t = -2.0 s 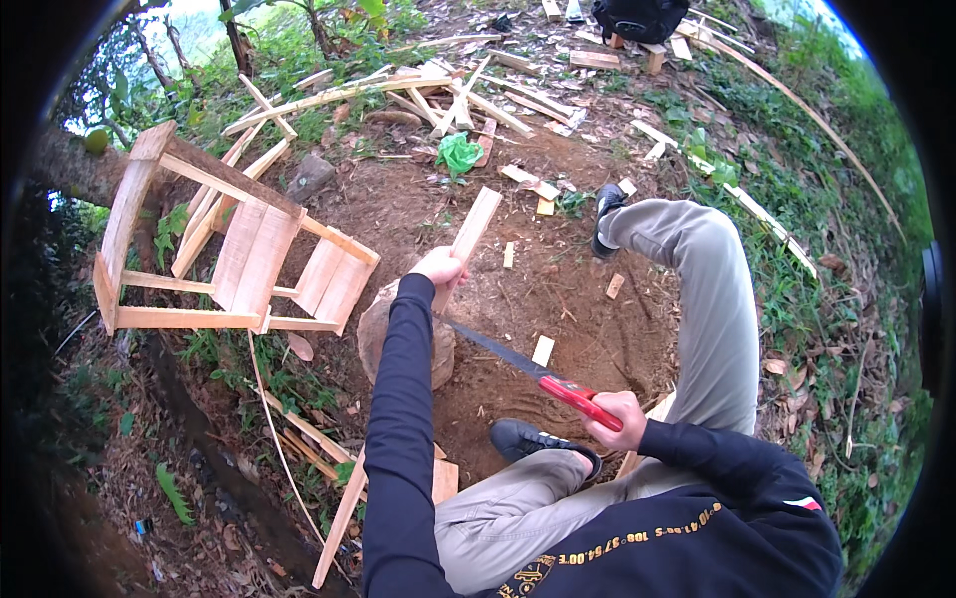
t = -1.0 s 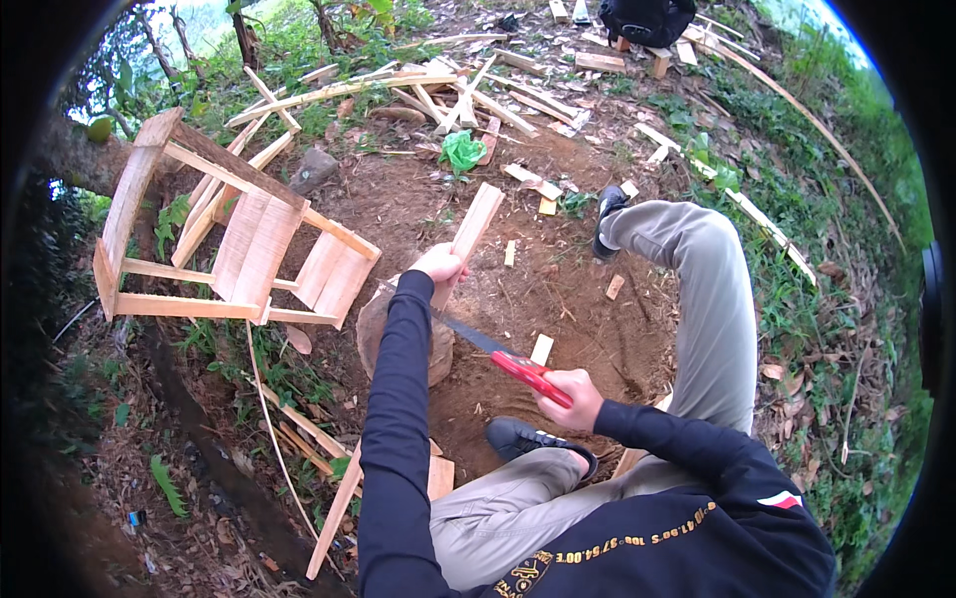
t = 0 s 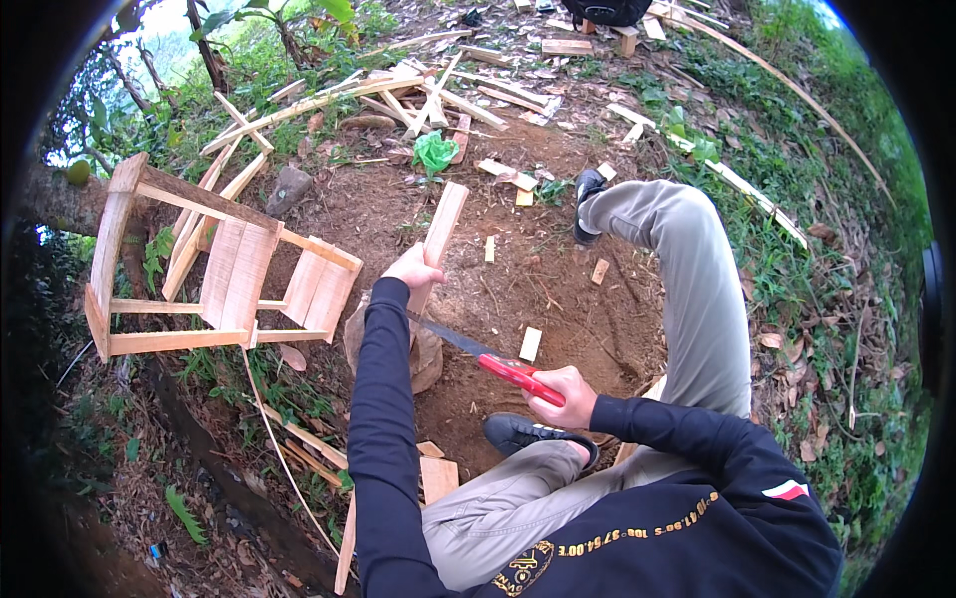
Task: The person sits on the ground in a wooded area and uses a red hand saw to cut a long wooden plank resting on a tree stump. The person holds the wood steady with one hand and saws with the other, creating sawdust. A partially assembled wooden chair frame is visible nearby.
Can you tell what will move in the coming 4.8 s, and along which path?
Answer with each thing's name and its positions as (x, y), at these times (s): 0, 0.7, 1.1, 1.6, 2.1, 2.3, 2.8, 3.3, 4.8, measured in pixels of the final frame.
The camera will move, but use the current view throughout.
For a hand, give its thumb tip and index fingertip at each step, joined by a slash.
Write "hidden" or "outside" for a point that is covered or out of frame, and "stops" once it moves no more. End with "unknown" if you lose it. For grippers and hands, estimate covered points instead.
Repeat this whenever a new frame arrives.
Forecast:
red-handled hand saw: (482, 357) (484, 355) (485, 356) (483, 356) (502, 364) (477, 350) (503, 360) (510, 362) (534, 374)
long wooden plank: (351, 516) (351, 562) (348, 561) (346, 561) (342, 544) stops
left hand: (447, 279)/(432, 253) (445, 279)/(415, 252) (436, 287)/(414, 261) (436, 288)/(413, 265) (438, 289)/(418, 268) stops
right hand: (532, 401)/(532, 392) (532, 401)/(534, 393) (533, 401)/(534, 393) (534, 400)/(535, 393) (546, 407)/(548, 398) (530, 396)/(534, 390) (549, 404)/(555, 397) (558, 408)/(564, 401) (592, 423)/(597, 416)

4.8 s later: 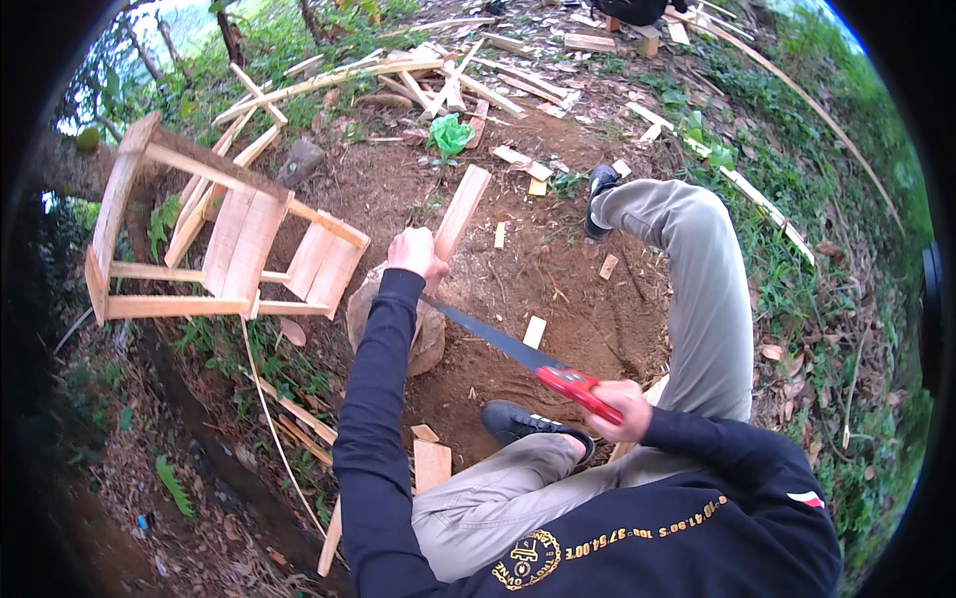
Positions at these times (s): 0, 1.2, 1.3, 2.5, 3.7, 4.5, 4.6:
red-handled hand saw: (535, 363) (566, 83) (554, 83) (523, 172) (480, 196) (486, 190) (488, 188)
long wooden plank: (333, 531) (431, 378) stops
short wooden slat: (456, 221) (420, 241) (419, 243) (403, 248) stops
left hand: (447, 271)/(427, 247) (424, 285)/(404, 273) (421, 282)/(402, 272) outside/(107, 550) (208, 548)/(161, 522) (240, 566)/(193, 544) (242, 568)/(197, 545)
right hand: (590, 417)/(595, 410) (630, 116)/(643, 161) (607, 103)/(620, 145) (519, 132)/(541, 147) (480, 208)/(498, 186) (489, 202)/(503, 184) (491, 201)/(505, 181)

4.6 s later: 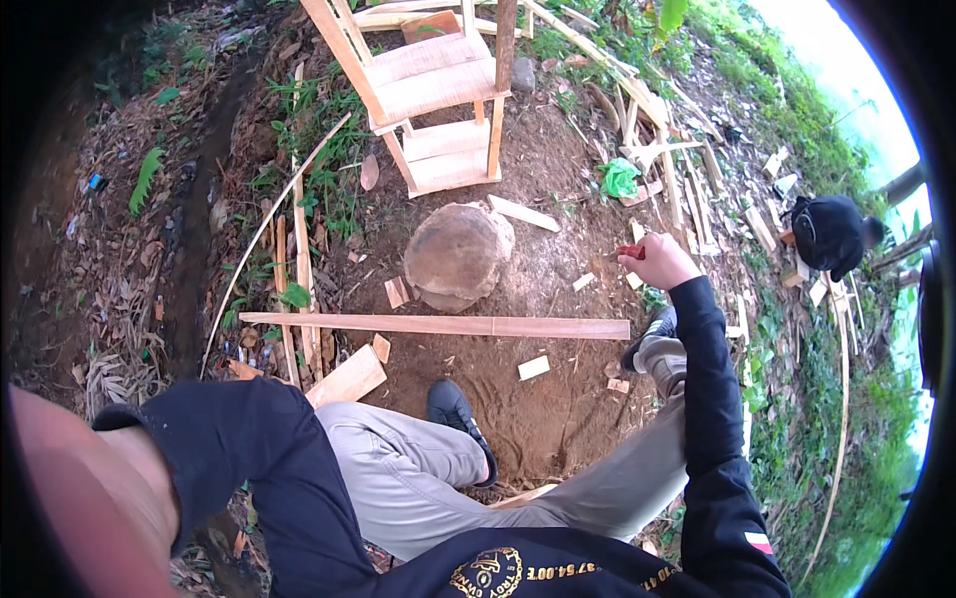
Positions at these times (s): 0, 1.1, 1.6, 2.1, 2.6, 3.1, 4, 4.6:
red-handled hand saw: (629, 251) (626, 267) (629, 273) (631, 275) (628, 272) (628, 271) (627, 271) (620, 271)
left hand: (196, 344)/(171, 272) (434, 350)/(424, 333) (445, 349)/(436, 333) (444, 347)/(436, 332) (443, 345)/(433, 330) (441, 345)/(432, 331) (440, 347)/(431, 333) (478, 348)/(455, 342)
right hand: (623, 261)/(642, 260) (623, 276)/(640, 274) (625, 286)/(643, 279) (629, 286)/(648, 281) (627, 282)/(647, 278) (627, 280)/(646, 276) (627, 281)/(644, 276) (627, 287)/(634, 283)

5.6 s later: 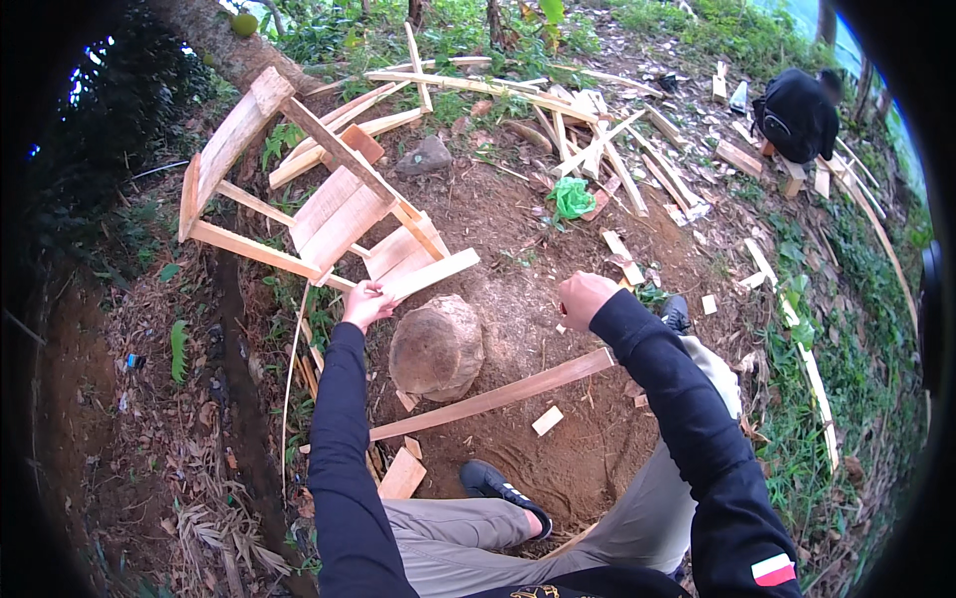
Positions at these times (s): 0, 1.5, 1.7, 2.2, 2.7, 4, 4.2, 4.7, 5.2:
red-handled hand saw: (563, 306) (570, 303) (571, 304) (571, 304) (571, 306) (577, 280) (579, 279) (569, 314) (571, 410)
long wooden plank: (475, 405) (475, 405) (475, 405) (475, 405) (472, 412) (424, 360) (440, 332) (452, 329) (444, 350)
short wooden slat: (424, 277) (351, 372) (346, 345) (375, 336) stops
left hand: (392, 294)/(383, 286) (351, 387)/(352, 390) (349, 368)/(352, 369) (413, 420)/(409, 409) (443, 427)/(434, 405) (375, 393)/(374, 390) (406, 349)/(404, 344) (431, 308)/(426, 291) (445, 315)/(435, 305)
right hand: (569, 311)/(572, 308) (572, 316)/(595, 301) (574, 317)/(596, 302) (575, 316)/(595, 299) (573, 318)/(594, 303) (565, 294)/(588, 283) (573, 288)/(594, 279) (572, 336)/(603, 331) (600, 442)/(616, 456)

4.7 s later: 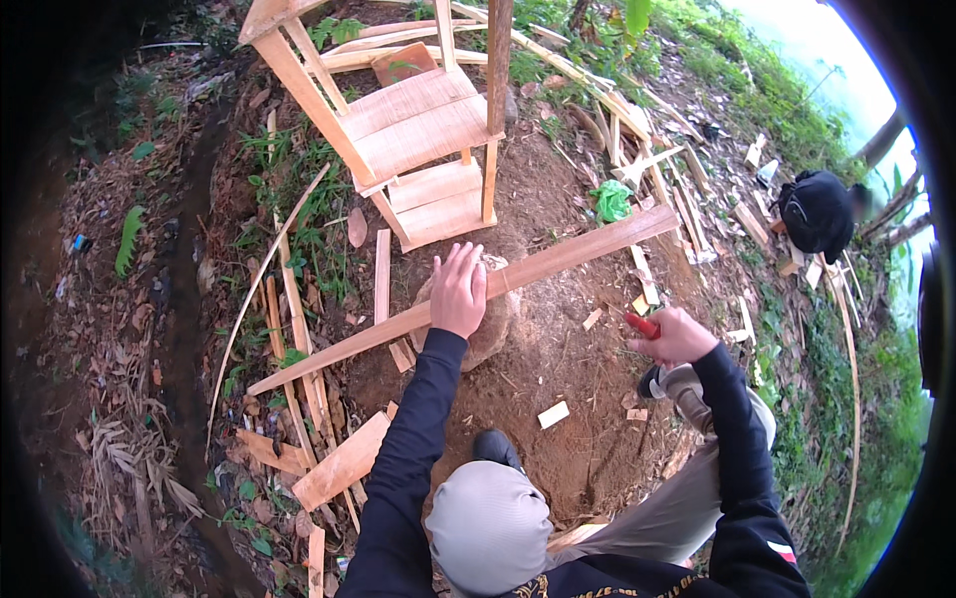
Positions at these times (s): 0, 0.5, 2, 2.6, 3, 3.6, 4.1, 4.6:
red-handled hand saw: (633, 320) (635, 417) (604, 327) (563, 344) (561, 354) (555, 339) (560, 360) (550, 341)
long wooden plank: (463, 293) (448, 310) (460, 306) (459, 307) (456, 308) (453, 307) (453, 310) (430, 313)
left hand: (481, 268)/(478, 247) (489, 280)/(479, 264) (504, 299)/(498, 283) (506, 299)/(486, 282) stops
right hand: (633, 343)/(659, 346) (667, 452)/(672, 467) (589, 384)/(595, 397) (577, 396)/(571, 400) (569, 405)/(571, 414) (567, 391)/(570, 402) (566, 409)/(569, 417) (539, 401)/(556, 404)

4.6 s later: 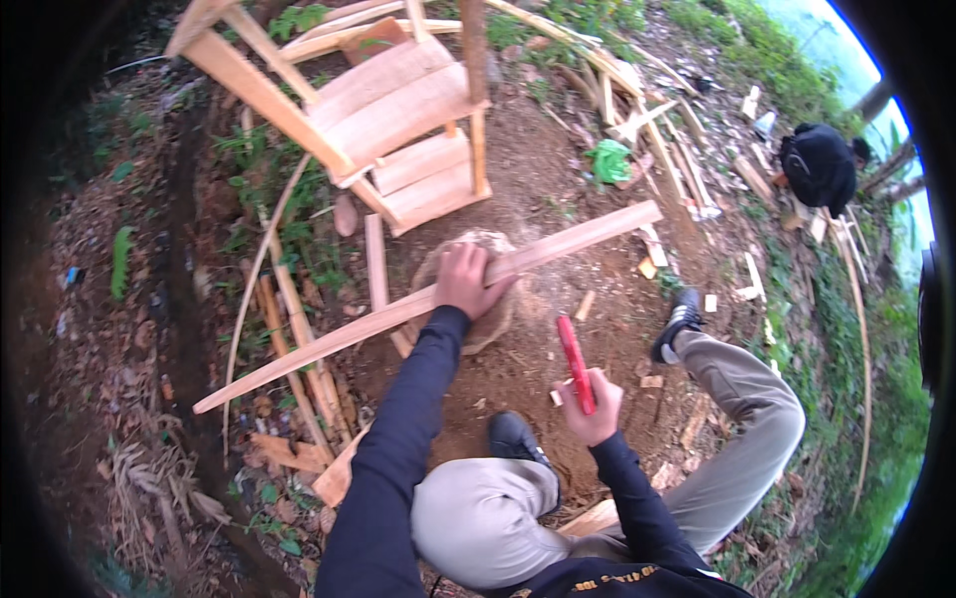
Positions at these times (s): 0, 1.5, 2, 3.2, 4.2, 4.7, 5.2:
red-handled hand saw: (563, 318) (558, 331) (565, 334) (554, 307) (556, 325) (551, 313) (547, 299)
right hand: (556, 383)/(573, 385) (562, 385)/(573, 386) (567, 386)/(573, 399) (562, 367)/(565, 373) (560, 381)/(566, 378) (561, 375)/(561, 372) (545, 369)/(562, 362)

